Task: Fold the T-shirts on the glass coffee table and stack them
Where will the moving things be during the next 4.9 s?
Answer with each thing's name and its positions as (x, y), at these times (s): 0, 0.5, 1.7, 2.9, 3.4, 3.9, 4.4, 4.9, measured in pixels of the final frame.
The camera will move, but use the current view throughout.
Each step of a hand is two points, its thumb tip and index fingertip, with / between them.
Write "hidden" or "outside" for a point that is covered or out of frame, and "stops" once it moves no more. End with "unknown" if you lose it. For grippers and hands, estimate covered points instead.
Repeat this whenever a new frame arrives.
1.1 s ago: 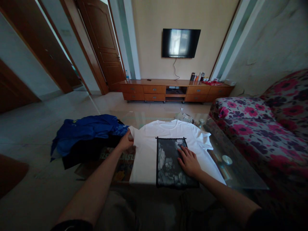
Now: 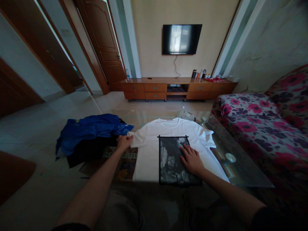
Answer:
white T-shirt with black print: (175, 154) hidden (175, 155) (176, 154) (175, 154) (174, 150) (172, 148) (171, 149)
right hand: (181, 157)/(181, 148) (181, 157)/(181, 148) (182, 157)/(181, 148) (182, 157)/(181, 148) (170, 142)/(172, 139) (144, 127)/(147, 125) (142, 127)/(145, 125) (143, 123)/(145, 125)

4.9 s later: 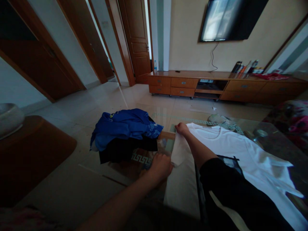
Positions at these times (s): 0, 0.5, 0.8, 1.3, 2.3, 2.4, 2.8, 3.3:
left hand: (171, 164)/(168, 163) (170, 164)/(172, 159) (176, 165)/(177, 166) (176, 168)/(179, 165) (181, 174)/(182, 158) unknown

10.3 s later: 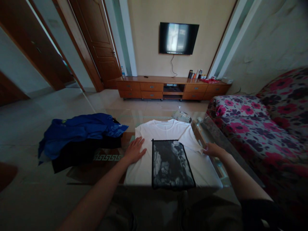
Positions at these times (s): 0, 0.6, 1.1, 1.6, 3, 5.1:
left hand: (145, 149)/(144, 140) (145, 149)/(145, 140) (146, 148)/(145, 140) (144, 138)/(143, 133) (145, 133)/(143, 127) (127, 209)/(129, 202)
right hand: (203, 151)/(205, 151) (204, 149)/(203, 149) (196, 138)/(198, 141) (192, 133)/(195, 130) (191, 126)/(192, 122) unknown

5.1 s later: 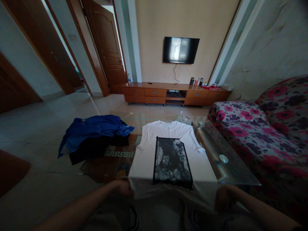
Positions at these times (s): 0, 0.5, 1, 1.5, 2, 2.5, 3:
left hand: (135, 196)/(137, 192) (137, 166)/(142, 169) (144, 166)/(145, 151) (137, 152)/(134, 141) (130, 168)/(140, 158) (138, 165)/(140, 161) (134, 151)/(134, 151)

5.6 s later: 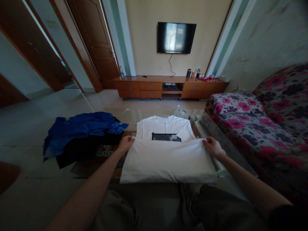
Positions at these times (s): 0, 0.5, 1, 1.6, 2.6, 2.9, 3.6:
white T-shirt with black print: (168, 151) (168, 150) (168, 150) (165, 143) stops
left hand: (135, 139)/(134, 140) (134, 140)/(133, 140) (145, 151)/(144, 142) (148, 145)/(149, 138) (130, 156)/(126, 152) (125, 160)/(121, 165) (125, 156)/(125, 157)
right hand: (204, 140)/(205, 140) (203, 141)/(205, 140) (188, 151)/(189, 142) (179, 144)/(181, 137) (199, 153)/(203, 152) unknown

